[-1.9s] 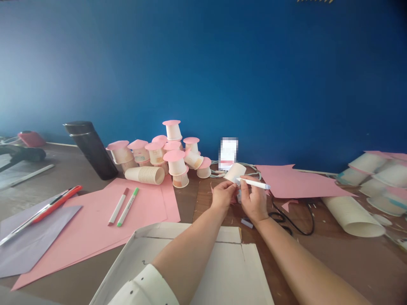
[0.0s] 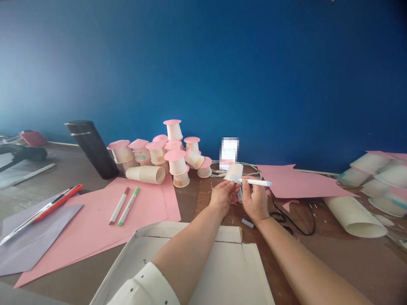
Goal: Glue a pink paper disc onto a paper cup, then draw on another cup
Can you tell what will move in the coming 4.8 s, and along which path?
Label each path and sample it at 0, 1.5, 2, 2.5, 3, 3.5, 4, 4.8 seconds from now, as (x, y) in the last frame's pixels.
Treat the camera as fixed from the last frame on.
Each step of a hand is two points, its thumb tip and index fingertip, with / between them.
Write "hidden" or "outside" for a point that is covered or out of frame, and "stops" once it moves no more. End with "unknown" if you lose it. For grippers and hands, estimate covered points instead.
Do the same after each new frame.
white paper cup: (234, 173) (242, 173) (244, 175) (241, 176) (227, 177) (229, 179) (230, 181) (231, 181)
white marker with pale blue end: (256, 182) (265, 182) (263, 182) (259, 183) (259, 184) (258, 183) (256, 185) (255, 185)
left hand: (235, 180)/(234, 182) (239, 182)/(241, 182) (245, 185)/(244, 182) (229, 175)/(237, 177) (216, 174)/(226, 173) (218, 173)/(225, 173) (220, 174)/(228, 174) (222, 173)/(230, 174)
right hand: (244, 181)/(242, 178) (257, 171)/(251, 169) (255, 172)/(251, 170) (250, 174)/(247, 171) (250, 177)/(250, 170) (246, 180)/(245, 172) (244, 182)/(242, 175) (244, 182)/(242, 175)

